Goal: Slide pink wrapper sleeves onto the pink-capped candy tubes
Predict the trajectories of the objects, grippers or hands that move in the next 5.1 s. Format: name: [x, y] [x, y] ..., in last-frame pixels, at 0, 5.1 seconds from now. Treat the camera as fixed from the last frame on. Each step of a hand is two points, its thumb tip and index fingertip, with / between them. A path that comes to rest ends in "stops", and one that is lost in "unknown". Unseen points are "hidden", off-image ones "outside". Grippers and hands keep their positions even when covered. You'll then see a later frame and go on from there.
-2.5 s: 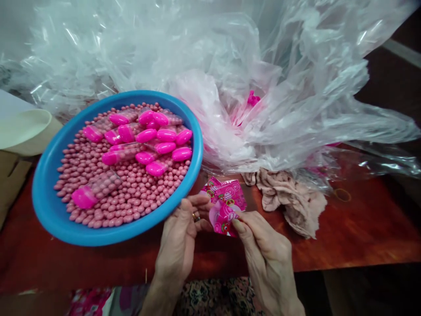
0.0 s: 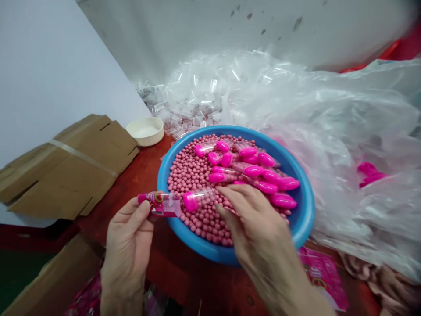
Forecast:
pink printed wrapper sleeve: [160, 205] outside
pink-capped candy tube: [199, 198] outside
left hand: [148, 200]/[144, 197] outside

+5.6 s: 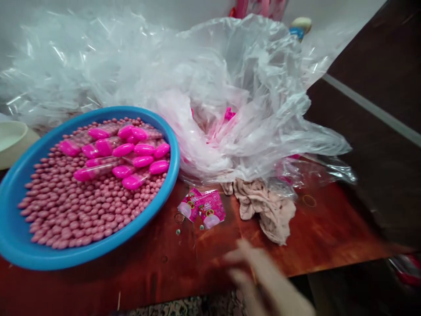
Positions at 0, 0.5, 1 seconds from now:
right hand: [258, 249]/[261, 224] [267, 218]/[261, 219] [275, 217]/[268, 215]

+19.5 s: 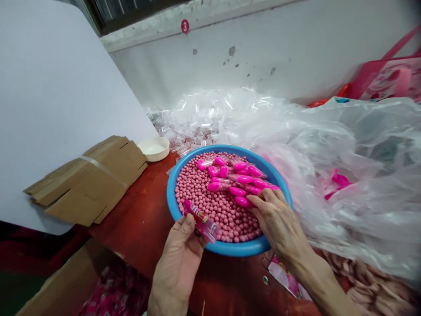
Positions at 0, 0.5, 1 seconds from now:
pink printed wrapper sleeve: [201, 220] [212, 209] [253, 218]
pink-capped candy tube: [245, 202] [254, 234] [269, 254]
left hand: [194, 213]/[194, 208] [204, 204]/[206, 201] [249, 209]/[241, 202]
right hand: [251, 204]/[243, 205] [265, 233]/[253, 216] [280, 242]/[260, 224]

